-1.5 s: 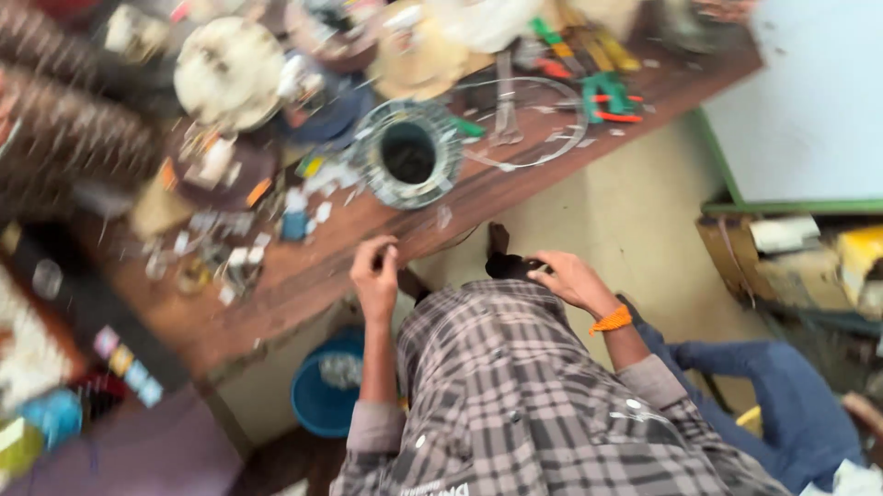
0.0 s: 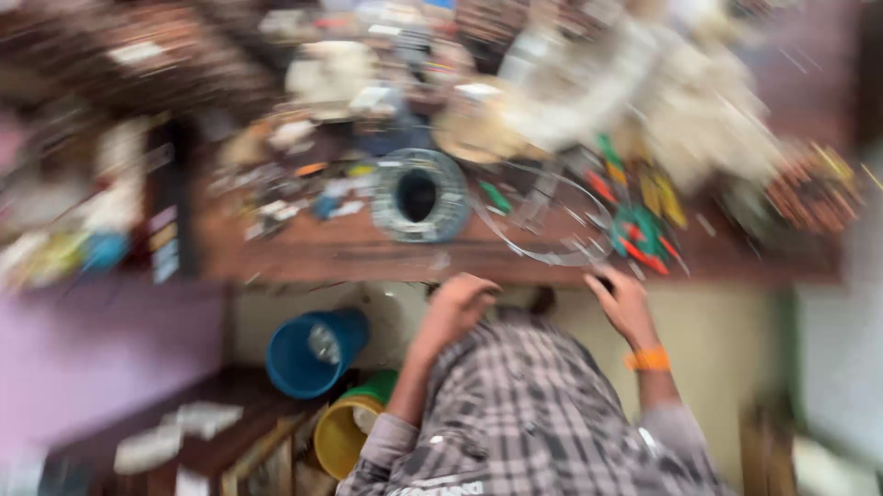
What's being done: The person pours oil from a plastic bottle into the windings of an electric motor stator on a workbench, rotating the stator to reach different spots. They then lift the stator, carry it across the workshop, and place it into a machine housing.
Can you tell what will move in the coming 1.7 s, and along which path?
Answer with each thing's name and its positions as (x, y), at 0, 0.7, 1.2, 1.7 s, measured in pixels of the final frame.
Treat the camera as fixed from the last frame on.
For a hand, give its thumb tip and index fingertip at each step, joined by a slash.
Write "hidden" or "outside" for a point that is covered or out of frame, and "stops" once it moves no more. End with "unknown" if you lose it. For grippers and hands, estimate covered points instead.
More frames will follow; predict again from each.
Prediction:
copper-wound motor stator with shaft: (814, 190) (814, 190) (801, 181) (644, 198)
left hand: (489, 300)/(493, 287) (456, 254)/(464, 242) (513, 281)/(523, 267) (499, 268)/(508, 247)
right hand: (588, 278)/(593, 268) (801, 241)/(818, 234) (847, 149)/(851, 155) (695, 173)/(704, 159)

